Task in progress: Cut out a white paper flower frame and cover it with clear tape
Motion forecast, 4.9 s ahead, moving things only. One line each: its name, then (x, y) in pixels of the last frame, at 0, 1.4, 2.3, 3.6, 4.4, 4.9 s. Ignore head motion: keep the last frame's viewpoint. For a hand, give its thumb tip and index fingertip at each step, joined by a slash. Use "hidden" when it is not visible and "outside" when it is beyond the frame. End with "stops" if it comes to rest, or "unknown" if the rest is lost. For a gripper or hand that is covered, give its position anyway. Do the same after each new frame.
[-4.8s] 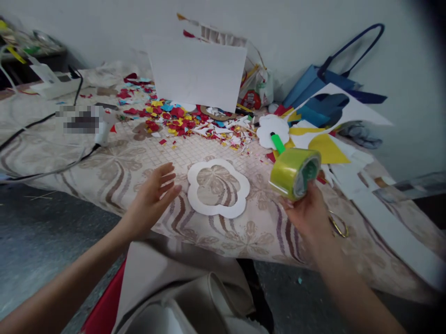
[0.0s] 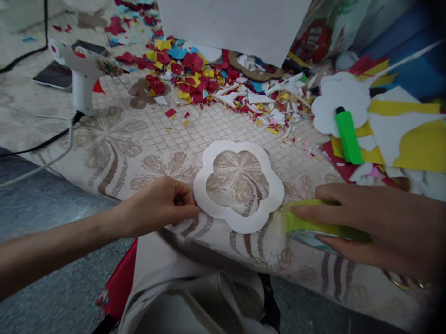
yellowish roll of clear tape: (326, 225) (302, 221) (308, 238) (316, 242) (328, 234) (347, 222)
left hand: (197, 213)/(186, 220) (195, 212)/(184, 220) (189, 207)/(172, 218) (228, 254)/(232, 209) (262, 256)/(280, 224) (271, 256)/(280, 219)
right hand: (320, 234)/(293, 217) (297, 229)/(296, 230) (288, 230)/(280, 219) (291, 234)/(276, 216) (335, 254)/(347, 211) (376, 239)/(368, 198)

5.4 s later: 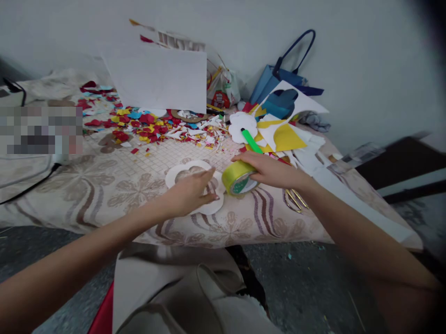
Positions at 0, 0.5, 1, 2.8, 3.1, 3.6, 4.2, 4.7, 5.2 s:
yellowish roll of clear tape: (240, 177) (236, 170) (232, 166) (220, 153) (217, 146) (220, 146) (221, 145) (245, 144) (309, 155)
gold-handled scissors: (293, 197) (293, 197) (295, 193) (243, 192) (242, 192) (247, 190) stops
left hand: (219, 197)/(219, 173) (234, 178)/(221, 176) (232, 173)/(220, 173) (220, 157)/(213, 162) (216, 150)/(215, 157) (216, 150)/(218, 156) (212, 150)/(223, 156) (215, 152)/(225, 160) (169, 166)/(169, 166)
right hand: (251, 174)/(232, 163) (286, 181)/(291, 175) (298, 200)/(304, 202) (244, 196)/(248, 195) (245, 196)/(247, 194) (241, 162)/(245, 164) (232, 167)/(232, 166) (252, 156)/(254, 152) (311, 152)/(315, 150)

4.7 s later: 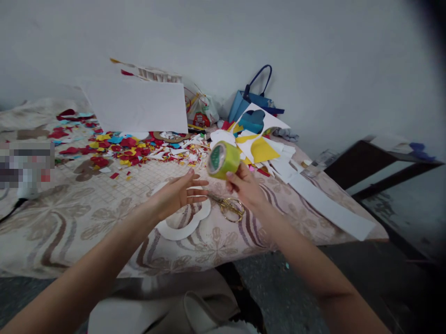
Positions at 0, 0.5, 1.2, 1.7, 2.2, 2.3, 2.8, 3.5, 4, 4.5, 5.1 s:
yellowish roll of clear tape: (223, 161) (284, 164) stops
gold-handled scissors: (225, 205) (225, 205) (213, 206) (235, 185) (224, 157) (228, 148) (213, 138) (203, 123) (207, 128) (210, 133) (214, 128)
white paper flower frame: (180, 211) (180, 211) (178, 207) (171, 183) (156, 127) (157, 129) (186, 157) (190, 175) (189, 182) (198, 165) (204, 162)
left hand: (193, 171)/(203, 178) (149, 190)/(150, 189) (155, 199)/(149, 189) (142, 181)/(140, 172) (134, 144)/(135, 141) (134, 141)/(135, 139) (162, 151)/(163, 145) (169, 158)/(168, 154) (170, 161)/(170, 157) (162, 146)/(168, 153) (184, 163)/(181, 168)
right hand: (228, 172)/(230, 168) (284, 162)/(286, 160) (229, 210)/(234, 206) (243, 189)/(242, 188) (225, 165)/(226, 167) (225, 153)/(225, 157) (221, 147)/(222, 152) (221, 150)/(219, 159) (219, 152)/(222, 159) (217, 157)/(225, 158) (221, 156)/(227, 159)

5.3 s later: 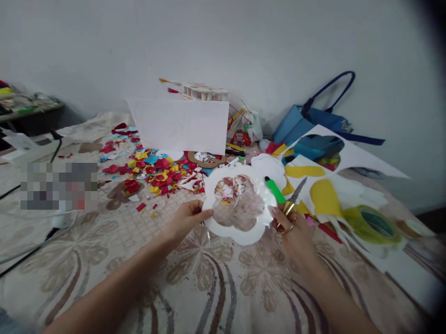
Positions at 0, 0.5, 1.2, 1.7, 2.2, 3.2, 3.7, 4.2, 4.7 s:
gold-handled scissors: (289, 207) (282, 207) (285, 203) (283, 207) (284, 207) (282, 208) (282, 211) (275, 208) (284, 207)
white paper flower frame: (238, 202) (225, 187) (227, 190) (224, 186) (222, 185) (224, 185) (226, 189) stops
left hand: (217, 212)/(211, 214) (208, 201)/(208, 200) (208, 201)/(207, 201) (206, 197)/(204, 196) (201, 194)/(200, 193) (207, 201)/(205, 199) stops
right hand: (274, 207)/(278, 212) (280, 208)/(272, 214) (281, 207)/(278, 217) (275, 213)/(280, 220) (285, 215)/(280, 222) (276, 211)/(273, 215) (276, 216)/(284, 223) (272, 216)/(277, 219) (278, 211)/(282, 220)

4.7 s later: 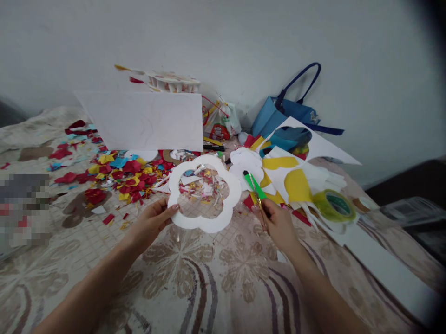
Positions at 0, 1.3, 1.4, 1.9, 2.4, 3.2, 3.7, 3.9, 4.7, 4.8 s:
gold-handled scissors: (259, 202) (252, 208) (253, 208) (252, 212) (252, 212) (250, 212) (250, 211) (250, 211) (252, 206) (252, 206)
white paper flower frame: (204, 193) (202, 199) (201, 199) (200, 199) (200, 199) (201, 200) (200, 200) stops
left hand: (182, 206)/(182, 204) (174, 205)/(177, 203) (174, 205)/(176, 202) (173, 204)/(177, 198) (172, 205)/(175, 200) (175, 204)/(175, 203) (174, 206)/(174, 206) (174, 206)/(174, 205) (170, 207)/(175, 199) (170, 206)/(175, 199)
right hand: (254, 207)/(258, 214) (252, 217)/(258, 220) (252, 217)/(258, 219) (250, 221)/(259, 224) (249, 222)/(260, 226) (248, 221)/(257, 225) (247, 219)/(256, 223) (247, 218)/(256, 222) (247, 212)/(251, 223) (248, 211)/(251, 222)

